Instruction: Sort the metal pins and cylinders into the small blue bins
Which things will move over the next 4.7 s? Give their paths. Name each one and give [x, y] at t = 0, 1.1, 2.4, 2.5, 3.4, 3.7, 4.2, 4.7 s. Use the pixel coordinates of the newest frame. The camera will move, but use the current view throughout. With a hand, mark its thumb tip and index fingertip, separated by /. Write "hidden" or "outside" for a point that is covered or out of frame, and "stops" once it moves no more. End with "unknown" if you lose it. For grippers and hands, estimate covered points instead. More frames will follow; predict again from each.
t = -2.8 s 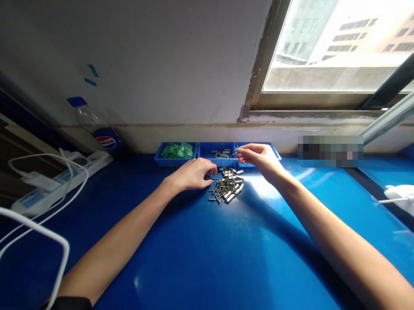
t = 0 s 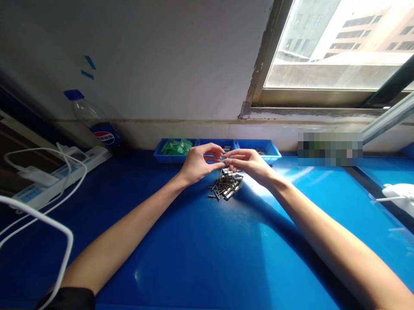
thin metal pin: hidden [217, 167] [225, 163] [229, 159] hidden hidden hidden hidden
left hand: [230, 166]/[223, 155] [217, 169]/[221, 168] [223, 166]/[223, 159] [222, 165]/[221, 161] [214, 171]/[214, 173] [218, 168]/[220, 166] [221, 167]/[221, 162] [220, 174]/[221, 176]
right hand: [227, 162]/[223, 158] [232, 155]/[230, 152] [229, 163]/[228, 160] [232, 159]/[231, 156] [232, 159]/[232, 156] [231, 161]/[231, 159] [227, 162]/[225, 163] [247, 140]/[245, 137]

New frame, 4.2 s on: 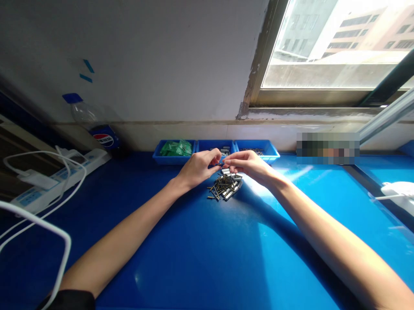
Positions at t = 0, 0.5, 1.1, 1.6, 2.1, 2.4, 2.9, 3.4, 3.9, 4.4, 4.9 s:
thin metal pin: hidden hidden [221, 166] [232, 160] hidden hidden hidden hidden hidden hidden hidden
left hand: [220, 167]/[219, 163] [219, 175]/[220, 177] [219, 169]/[220, 168] [223, 169]/[223, 165] [219, 182]/[220, 179] [219, 181]/[219, 178] [216, 174]/[214, 172] [215, 176]/[212, 173] [208, 175]/[211, 172] [209, 176]/[210, 177] [215, 175]/[210, 169]
right hand: [225, 163]/[223, 163] [245, 141]/[243, 138] [226, 160]/[226, 163] [234, 157]/[234, 158] [244, 167]/[243, 162] [240, 169]/[239, 167] [233, 170]/[231, 169] [223, 175]/[221, 169] [232, 162]/[232, 149] [237, 168]/[235, 163] [230, 173]/[226, 169]

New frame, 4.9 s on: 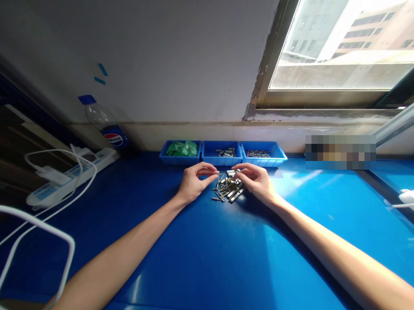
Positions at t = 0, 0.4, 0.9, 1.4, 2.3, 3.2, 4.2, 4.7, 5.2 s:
thin metal pin: [219, 173] [223, 175] [245, 151] hidden hidden hidden hidden hidden hidden
thin metal pin: hidden hidden hidden hidden hidden hidden [219, 179] [227, 171] [248, 153]
left hand: [220, 176]/[216, 170] [223, 179]/[219, 174] [219, 173]/[223, 170] [217, 160]/[221, 162] [217, 163]/[221, 164] [217, 163]/[221, 164] [213, 180]/[220, 175] [223, 173]/[227, 164] [222, 179]/[227, 171]
right hand: [235, 173]/[232, 170] [227, 177]/[225, 175] [249, 151]/[245, 147] [233, 146]/[230, 142] [238, 157]/[230, 153] [238, 148]/[233, 150] [238, 172]/[237, 179] [232, 176]/[230, 168] [250, 157]/[249, 153]

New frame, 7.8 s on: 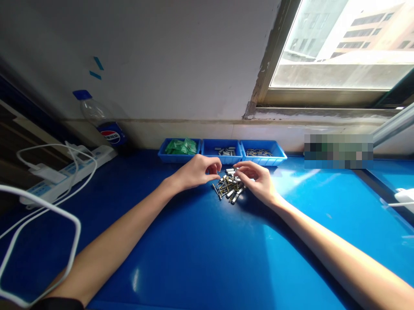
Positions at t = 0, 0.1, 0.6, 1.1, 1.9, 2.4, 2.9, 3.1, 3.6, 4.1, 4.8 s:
thin metal pin: [221, 176] [223, 175] [231, 170] hidden hidden hidden hidden hidden hidden hidden hidden
thin metal pin: hidden hidden hidden hidden [225, 170] [230, 173] [236, 167] [253, 147] hidden hidden hidden
thin metal pin: hidden hidden hidden hidden hidden hidden hidden hidden hidden [227, 171] [257, 148]
left hand: [220, 179]/[219, 175] [219, 178]/[220, 173] [224, 178]/[224, 172] [215, 190]/[216, 193] [222, 171]/[223, 172] [226, 175]/[226, 175] [227, 177]/[226, 172] [215, 195]/[222, 189] [213, 185]/[213, 185] [226, 175]/[224, 170] [224, 193]/[223, 183]
right hand: [236, 173]/[234, 168] [232, 176]/[230, 169] [235, 172]/[232, 169] [249, 161]/[251, 149] [237, 175]/[234, 168] [235, 174]/[234, 170] [238, 169]/[238, 166] [253, 159]/[256, 149] [248, 165]/[250, 156] [236, 176]/[234, 167] [257, 154]/[258, 150]

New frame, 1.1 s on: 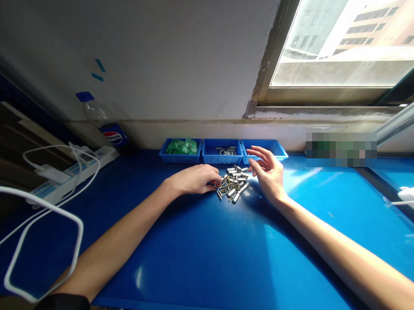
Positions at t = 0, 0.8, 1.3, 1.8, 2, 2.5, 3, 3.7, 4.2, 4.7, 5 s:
thin metal pin: hidden [226, 169] [230, 172] [236, 166] [253, 146] hidden hidden hidden hidden hidden hidden
thin metal pin: hidden hidden hidden hidden hidden hidden [227, 170] [257, 146] hidden hidden hidden
left hand: [215, 189]/[217, 192] [223, 170]/[223, 171] [226, 174]/[227, 174] [227, 176]/[227, 171] [216, 194]/[222, 188] [214, 183]/[213, 184] [227, 174]/[224, 169] [224, 191]/[224, 182] [216, 185]/[221, 184] [212, 179]/[216, 179] [214, 176]/[217, 176]
right hand: [249, 160]/[252, 148] [238, 174]/[235, 167] [235, 173]/[234, 169] [238, 168]/[238, 165] [253, 158]/[256, 147] [248, 164]/[250, 154] [236, 174]/[234, 166] [257, 153]/[259, 149] [248, 160]/[248, 157] [244, 163]/[244, 160] [243, 163]/[243, 162]

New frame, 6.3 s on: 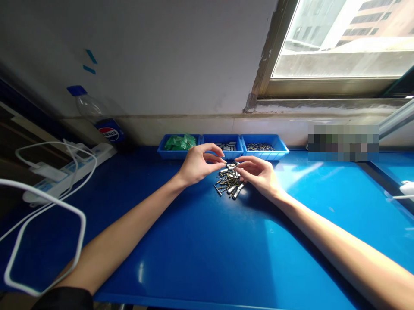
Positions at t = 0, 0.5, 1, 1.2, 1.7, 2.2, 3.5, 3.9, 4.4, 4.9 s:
thin metal pin: [228, 164] [247, 155] hidden hidden hidden hidden hidden hidden hidden hidden
thin metal pin: hidden hidden hidden hidden hidden hidden hidden [221, 173] [226, 165] [232, 166]
left hand: [228, 165]/[222, 158] [224, 175]/[226, 172] [221, 175]/[222, 176] [220, 172]/[221, 174] [225, 168]/[224, 165] [229, 171]/[227, 169] [222, 180]/[223, 178] [218, 177]/[223, 173] [225, 167]/[228, 159] [229, 170]/[226, 161]
right hand: [235, 170]/[235, 162] [248, 156]/[249, 154] [247, 158]/[248, 151] [247, 158]/[247, 154] [236, 172]/[235, 163] [234, 173]/[232, 168] [245, 166]/[241, 161] [244, 166]/[239, 163] [236, 172]/[232, 162] [237, 165]/[235, 163]

